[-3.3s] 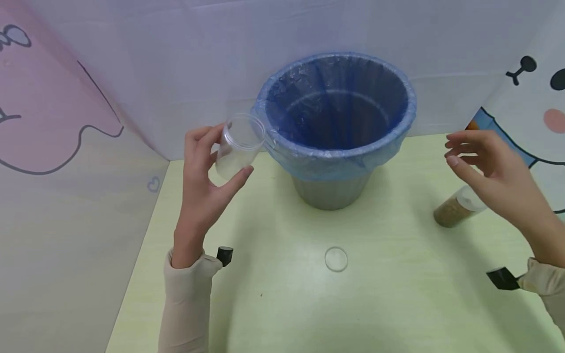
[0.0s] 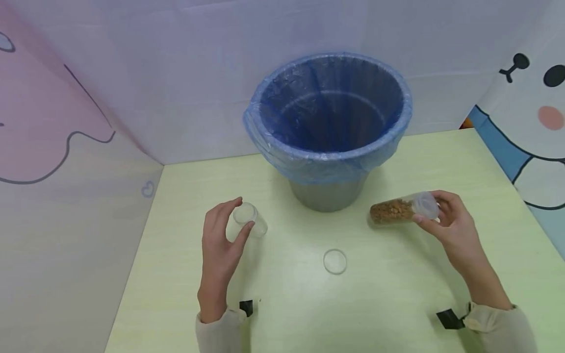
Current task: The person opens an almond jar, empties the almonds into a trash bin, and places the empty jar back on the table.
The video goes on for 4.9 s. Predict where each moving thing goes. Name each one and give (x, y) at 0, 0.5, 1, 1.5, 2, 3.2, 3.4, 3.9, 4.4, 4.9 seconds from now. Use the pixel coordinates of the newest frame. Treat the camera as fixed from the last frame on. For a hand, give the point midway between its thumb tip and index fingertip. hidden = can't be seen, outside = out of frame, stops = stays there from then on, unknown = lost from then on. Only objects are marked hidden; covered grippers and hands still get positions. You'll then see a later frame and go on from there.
clear jar of almonds: (400, 210) (378, 211) (354, 218) (336, 222) (329, 221) (320, 228) (319, 226) (322, 228) stops
translucent almond jar lid: (426, 206) (406, 205) (380, 211) (357, 215) (346, 215) (335, 223) (335, 222) (338, 221) stops
left hand: (246, 212) (281, 216) (314, 219) (333, 226) (329, 222) (323, 226) (322, 226) (319, 223) (319, 223) (322, 227)
right hand: (421, 207) (401, 205) (374, 211) (351, 216) (342, 212) (332, 223) (330, 222) (334, 214) (334, 216) (336, 220)

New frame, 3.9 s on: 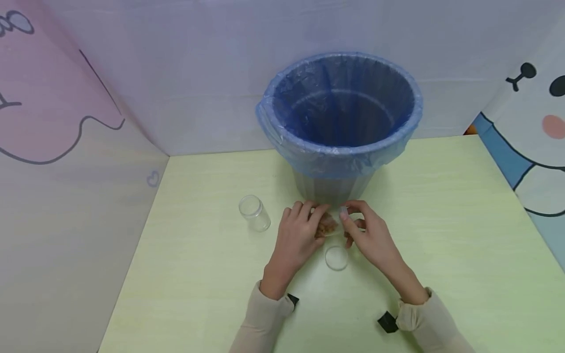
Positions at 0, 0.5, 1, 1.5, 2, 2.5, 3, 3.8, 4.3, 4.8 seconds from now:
left hand: (323, 219) (324, 219) (327, 223) (331, 228) (324, 230) (324, 228) (322, 227) (326, 230) stops
right hand: (339, 211) (339, 213) (341, 216) (337, 220) (329, 224) (339, 221) stops

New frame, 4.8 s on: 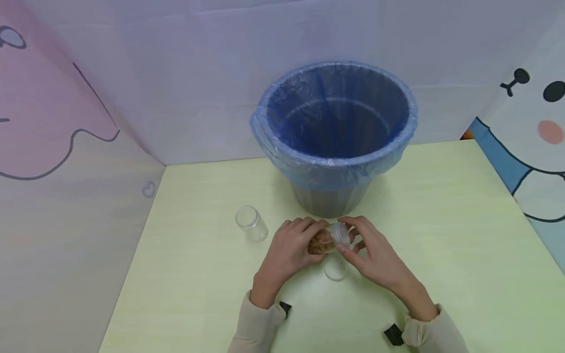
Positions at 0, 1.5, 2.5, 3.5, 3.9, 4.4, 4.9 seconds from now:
translucent almond jar lid: (341, 234) (343, 241) (343, 242) (340, 243) (345, 247) (344, 246) (353, 244)
right hand: (337, 234) (345, 234) (341, 238) (338, 240) (340, 244) (340, 242) (350, 240)

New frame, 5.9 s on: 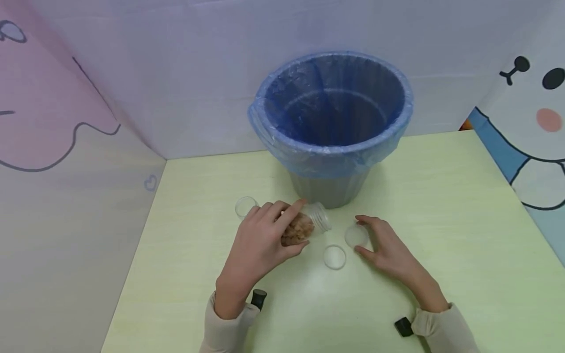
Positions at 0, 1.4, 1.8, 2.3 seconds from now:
clear jar of almonds: (303, 225) (255, 148) (254, 119) (268, 100)
left hand: (304, 223) (250, 151) (250, 121) (265, 97)
right hand: (356, 233) (402, 166) (423, 118) (410, 95)

